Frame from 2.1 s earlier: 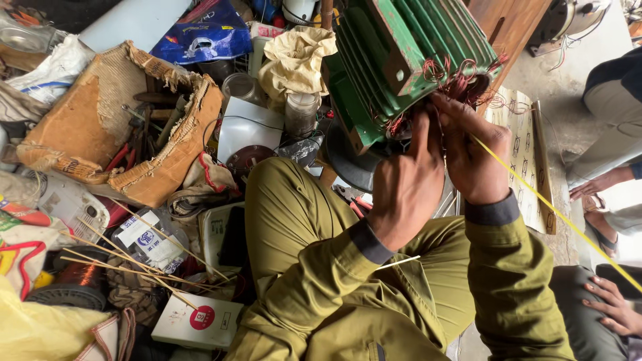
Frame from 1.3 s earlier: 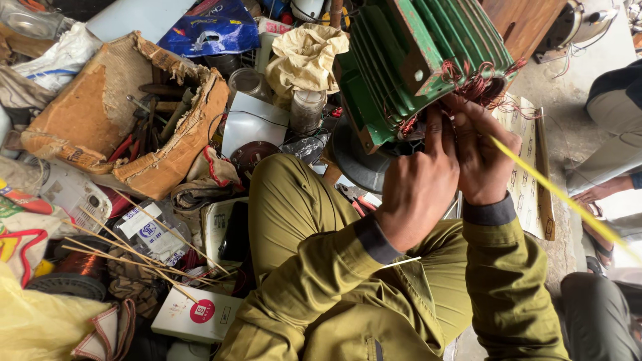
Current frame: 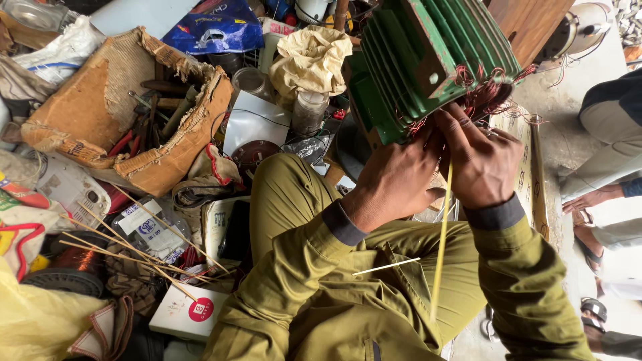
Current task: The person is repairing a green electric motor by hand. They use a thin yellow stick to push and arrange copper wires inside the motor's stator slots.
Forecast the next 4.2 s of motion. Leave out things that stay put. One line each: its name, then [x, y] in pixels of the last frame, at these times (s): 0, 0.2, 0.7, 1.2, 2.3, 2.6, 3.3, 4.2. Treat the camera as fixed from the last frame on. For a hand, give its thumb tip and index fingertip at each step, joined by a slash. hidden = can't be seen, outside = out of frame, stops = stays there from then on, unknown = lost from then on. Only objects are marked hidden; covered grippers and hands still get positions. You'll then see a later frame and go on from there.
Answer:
thin yellow stick: [444, 216] [472, 211] [544, 209] [546, 188] [511, 190] [522, 179] [471, 207] [539, 208]
left hand: [444, 192]/[433, 144] [445, 202]/[437, 131] [452, 199]/[442, 122] [444, 178]/[445, 125] [439, 189]/[425, 130] [443, 189]/[435, 112] [442, 190]/[428, 137] [443, 153]/[443, 127]
right hand: [451, 124]/[442, 114] [453, 114]/[449, 103] [474, 121]/[461, 103] [453, 113]/[449, 94] [446, 115]/[439, 97] [470, 113]/[466, 105] [446, 112]/[439, 97] [459, 122]/[448, 106]

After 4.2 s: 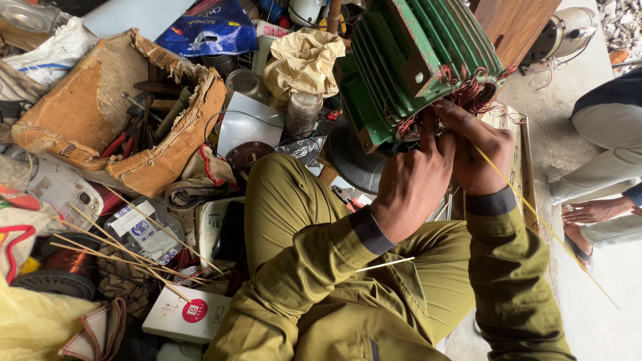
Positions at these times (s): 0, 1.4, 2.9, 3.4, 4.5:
thin yellow stick: [530, 208] [496, 179] [518, 170] [531, 185] [534, 210]
left hand: [437, 153]/[437, 128] [425, 166]/[428, 143] [439, 188]/[433, 121] [437, 189]/[431, 120] [436, 190]/[433, 126]

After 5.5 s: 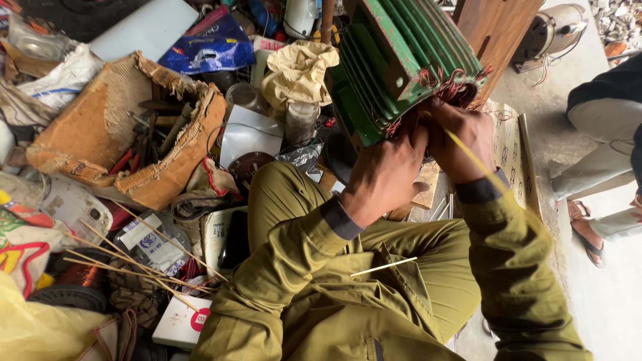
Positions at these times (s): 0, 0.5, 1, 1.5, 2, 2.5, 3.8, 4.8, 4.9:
green electric motor: [403, 64] [403, 64] [403, 64] [403, 64] [403, 64] [403, 64] [426, 70] [441, 68] [441, 68]
thin yellow stick: [487, 171] [480, 188] [525, 175] [510, 156] [463, 196] [474, 168] [503, 284] [502, 296] [495, 285]
left hand: [427, 187]/[417, 131] [430, 187]/[419, 137] [428, 189]/[417, 131] [425, 189]/[419, 128] [431, 191]/[416, 147] [426, 198]/[419, 140] [388, 21]/[399, 14] [359, 97]/[365, 93] [412, 160]/[404, 131]
right hand: [426, 119]/[419, 108] [432, 120]/[423, 106] [444, 119]/[437, 107] [445, 117]/[435, 109] [430, 116]/[420, 103] [433, 113]/[427, 96] [493, 229]/[504, 215] [476, 229]/[476, 212] [467, 220]/[469, 203]

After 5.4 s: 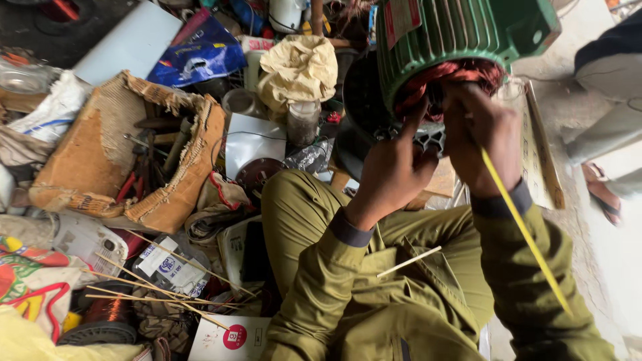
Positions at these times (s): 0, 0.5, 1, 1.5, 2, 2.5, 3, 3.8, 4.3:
green electric motor: [453, 42] [453, 42] [453, 42] [434, 58] [438, 59] [435, 68] [438, 67] [440, 61] [438, 58]
thin yellow stick: [510, 203] [464, 169] [433, 169] [443, 197] [489, 222] [483, 174] [460, 160] [464, 169] [468, 188]
left hand: [432, 151]/[423, 95] [417, 147]/[419, 104] [399, 143]/[393, 111] [408, 106]/[363, 65] [419, 105]/[366, 64] [422, 108]/[367, 65] [423, 109]/[367, 65] [433, 114]/[367, 65] [435, 117]/[370, 67]
right hand: [447, 99]/[441, 88] [426, 91]/[431, 79] [423, 95]/[431, 66] [433, 120]/[437, 100] [450, 123]/[457, 106] [437, 102]/[430, 82] [431, 97]/[436, 85] [445, 104]/[463, 79] [440, 111]/[456, 97]

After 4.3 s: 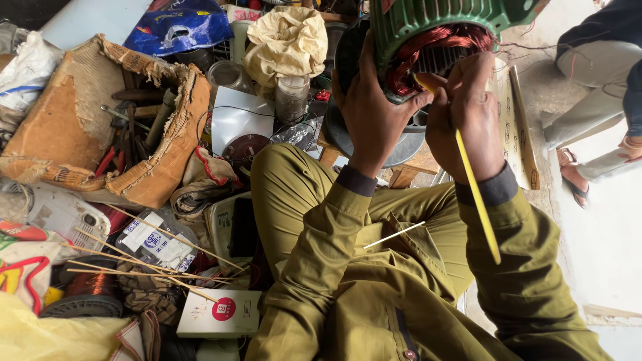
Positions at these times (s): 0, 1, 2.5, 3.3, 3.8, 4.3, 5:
thin yellow stick: [466, 165] [485, 164] [501, 166] [537, 156] [522, 143] [481, 168] [488, 158]
left hand: [434, 93]/[371, 36] [424, 87]/[370, 33] [446, 79]/[366, 45] [430, 118]/[409, 86] [421, 114]/[419, 89] [424, 114]/[424, 92] [422, 128]/[422, 104]
right hand: [443, 85]/[461, 70] [448, 84]/[461, 79] [455, 88]/[469, 85] [459, 98]/[483, 63] [468, 101]/[490, 93] [450, 87]/[460, 71] [450, 93]/[457, 69]

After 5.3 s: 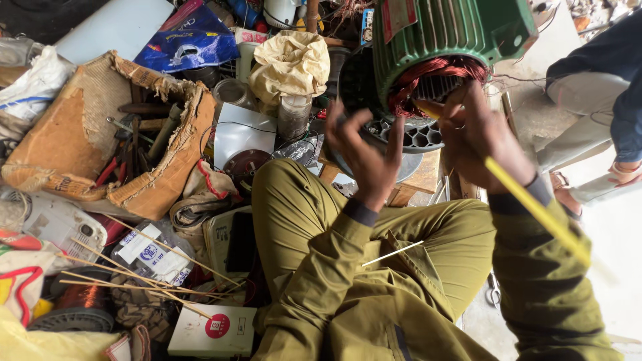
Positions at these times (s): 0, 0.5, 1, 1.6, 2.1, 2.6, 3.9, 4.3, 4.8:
green electric motor: [441, 48] [444, 42] [447, 40] [434, 42] [434, 42] [434, 42] [452, 33] [465, 31] [465, 31]
thin yellow stick: [512, 183] [494, 198] [496, 188] [481, 193] [490, 173] [495, 170] [470, 173] [473, 177] [494, 183]
left hand: [404, 119]/[366, 106] [412, 104]/[355, 68] [430, 102]/[355, 57] [415, 92]/[360, 22] [421, 96]/[363, 25] [416, 101]/[372, 33] [409, 104]/[375, 41] [437, 99]/[365, 47] [430, 127]/[364, 88]
right hand: [446, 123]/[452, 104] [460, 131]/[477, 124] [459, 137]/[480, 134] [440, 147]/[447, 131] [451, 131]/[456, 111] [451, 128]/[458, 109] [429, 114]/[429, 100] [433, 122]/[428, 110] [447, 128]/[439, 119]

